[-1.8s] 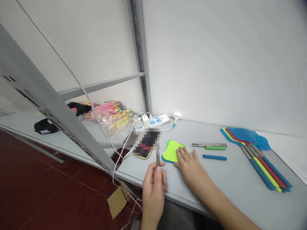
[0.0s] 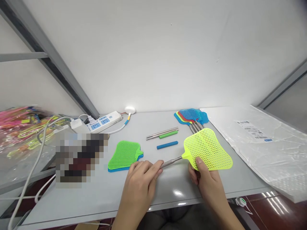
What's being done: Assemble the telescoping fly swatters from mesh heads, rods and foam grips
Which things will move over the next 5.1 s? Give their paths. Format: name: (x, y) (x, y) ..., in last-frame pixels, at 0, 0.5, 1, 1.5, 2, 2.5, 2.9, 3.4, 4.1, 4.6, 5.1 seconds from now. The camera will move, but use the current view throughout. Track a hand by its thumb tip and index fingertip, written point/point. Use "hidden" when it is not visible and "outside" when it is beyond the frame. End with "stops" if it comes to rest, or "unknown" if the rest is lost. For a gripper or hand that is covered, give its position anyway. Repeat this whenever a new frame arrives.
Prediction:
yellow mesh swatter head: (207, 150) (213, 156) (217, 159) (242, 193) outside hidden hidden hidden hidden hidden hidden
telescoping rod with yellow grip: (164, 165) (167, 170) (174, 183) (198, 228) outside (216, 222) outside outside outside outside outside
left hand: (158, 170)/(164, 164) (160, 175)/(166, 171) (170, 193)/(176, 183) outside outside outside outside unknown
right hand: (196, 156)/(197, 174) (195, 165)/(202, 185) (191, 166)/(194, 181) (206, 215)/(202, 222) (283, 211)/(275, 224) (264, 224)/outside outside outside (281, 225)/outside outside (289, 226)/outside

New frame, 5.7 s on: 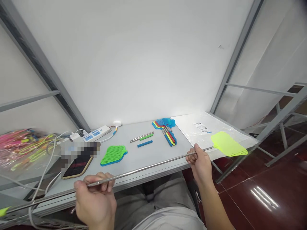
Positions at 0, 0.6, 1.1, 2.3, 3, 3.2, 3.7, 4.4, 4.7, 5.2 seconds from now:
yellow mesh swatter head: (228, 144) (253, 141) (248, 138) hidden (234, 150) (229, 153) (227, 156) (205, 155) (206, 155) (196, 155)
telescoping rod with yellow grip: (139, 170) (166, 168) (181, 159) (185, 172) (165, 168) (155, 171) (141, 178) (129, 177) (133, 175) (142, 171)
left hand: (86, 176)/(99, 185) (137, 172)/(153, 172) (91, 182)/(107, 176) (131, 183)/(141, 181) (73, 191)/(91, 185) (62, 195)/(82, 188) (42, 202)/(62, 197) (71, 192)/(87, 189) (79, 188)/(95, 185) (121, 175)/(129, 172)
right hand: (197, 143)/(200, 159) (166, 162)/(169, 176) (186, 150)/(190, 163) (162, 173)/(166, 183) (187, 151)/(185, 165) (204, 146)/(190, 153) (215, 150)/(203, 142) (198, 150)/(181, 144) (199, 151)/(191, 141) (188, 152)/(179, 143)

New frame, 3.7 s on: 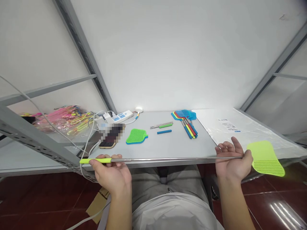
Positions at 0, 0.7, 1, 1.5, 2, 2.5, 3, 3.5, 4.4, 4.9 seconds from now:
yellow mesh swatter head: (265, 158) (236, 152) (236, 153) (223, 150) (233, 150) (218, 146) (205, 132) (179, 109) (152, 113) (185, 108)
telescoping rod with yellow grip: (164, 159) (154, 156) (157, 155) (165, 153) (175, 156) (179, 159) (171, 144) (168, 123) (172, 112) (190, 113)
left hand: (90, 159)/(102, 159) (109, 156)/(119, 157) (115, 155)/(125, 156) (146, 153)/(153, 152) (130, 148)/(139, 148) (162, 154)/(169, 157) (170, 153)/(171, 156) (168, 131)/(176, 137) (162, 116)/(165, 120) (172, 121)/(175, 122)
right hand: (248, 149)/(233, 139) (228, 145)/(206, 136) (228, 147)/(217, 135) (213, 145)/(203, 134) (224, 145)/(211, 134) (205, 145)/(193, 135) (192, 130)/(181, 125) (172, 125)/(166, 128) (174, 125)/(175, 131) (192, 120)/(194, 123)

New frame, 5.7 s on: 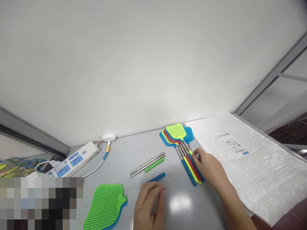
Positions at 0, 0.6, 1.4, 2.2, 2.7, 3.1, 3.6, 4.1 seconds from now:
telescoping rod with yellow grip: (192, 155) (191, 155) (189, 161) stops
blue foam grip: (155, 178) (155, 178) (157, 180) (148, 200) (158, 208) (158, 205) (156, 219) (155, 220)
steel telescoping rod: (147, 163) (147, 163) (147, 163) (147, 164) (172, 190) (176, 198) (168, 218) outside
left hand: (161, 194)/(166, 191) (162, 193)/(167, 190) (147, 196)/(148, 183) (142, 209)/(140, 198) (155, 219)/(157, 212) (158, 213)/(160, 203) (159, 225)/(158, 217) (154, 229)/(162, 224)
right hand: (194, 154)/(194, 158) (192, 156)/(194, 159) (168, 173)/(168, 177) (146, 163)/(146, 165) (166, 190)/(168, 197) (168, 202)/(173, 210) outside (145, 224)/outside

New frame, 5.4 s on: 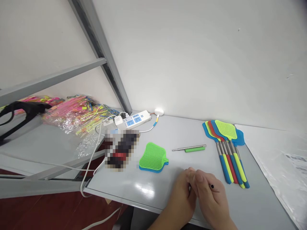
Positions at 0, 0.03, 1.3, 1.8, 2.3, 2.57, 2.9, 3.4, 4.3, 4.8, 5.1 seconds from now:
blue foam grip: (189, 188) (190, 188) hidden (193, 180) (188, 186) (187, 191) (204, 185) (209, 196) (216, 180) (216, 176) (204, 181)
steel telescoping rod: (211, 186) (211, 186) (206, 182) (196, 172) (175, 172) (173, 176) (185, 170) (188, 183) (213, 156) (221, 153) (199, 154)
green mesh swatter head: (153, 157) (153, 157) (157, 154) (164, 147) stops
blue mesh swatter head: (152, 170) (152, 170) (152, 170) (152, 170) (152, 170) (152, 170) (156, 162) (161, 172) (187, 188) (182, 178) (165, 166)
left hand: (199, 181)/(200, 184) (199, 181)/(200, 184) (156, 164)/(160, 159) (172, 153)/(179, 146) (166, 162)/(176, 171) (163, 167)/(175, 174) (160, 170)/(161, 161) (162, 174)/(152, 159) (171, 179)/(178, 183) (188, 208)/(174, 161) (174, 173)/(177, 167)
right hand: (195, 173)/(200, 197) (194, 173)/(200, 196) (191, 173)/(187, 182) (185, 173)/(181, 175) (186, 187)/(184, 195) (186, 190)/(188, 203) (199, 185)/(196, 188) (204, 197)/(200, 193) (208, 178)/(204, 190) (200, 180)/(211, 187) (193, 179)/(199, 191)

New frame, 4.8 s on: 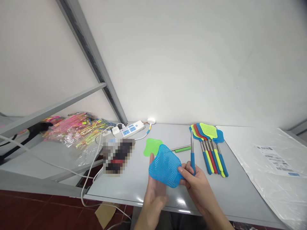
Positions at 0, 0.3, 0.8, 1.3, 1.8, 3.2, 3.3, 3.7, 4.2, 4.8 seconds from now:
blue foam grip: (193, 164) (185, 170) (180, 186) (183, 189) (183, 192) (188, 178) (189, 178) (197, 185) (209, 194) (229, 210)
steel telescoping rod: (192, 144) (179, 148) (161, 177) (163, 178) (163, 182) (174, 173) (175, 173) (177, 181) (176, 186) (176, 180)
blue mesh swatter head: (166, 166) (155, 161) (131, 158) (127, 160) (124, 163) (141, 163) (142, 161) (147, 157) (141, 162) (145, 162)
left hand: (170, 185)/(162, 158) (162, 166)/(165, 163) (140, 161)/(143, 158) (139, 162)/(141, 160) (139, 166)/(140, 168) (158, 167)/(161, 165) (159, 166)/(162, 164) (165, 172)/(171, 169) (161, 175)/(166, 178) (163, 172)/(167, 173)
right hand: (180, 167)/(191, 174) (176, 168)/(183, 179) (174, 188)/(175, 192) (176, 189)/(178, 193) (177, 192)/(178, 193) (186, 180)/(183, 175) (187, 180)/(184, 175) (182, 187)/(177, 192) (183, 194)/(184, 204) (177, 183)/(177, 191)

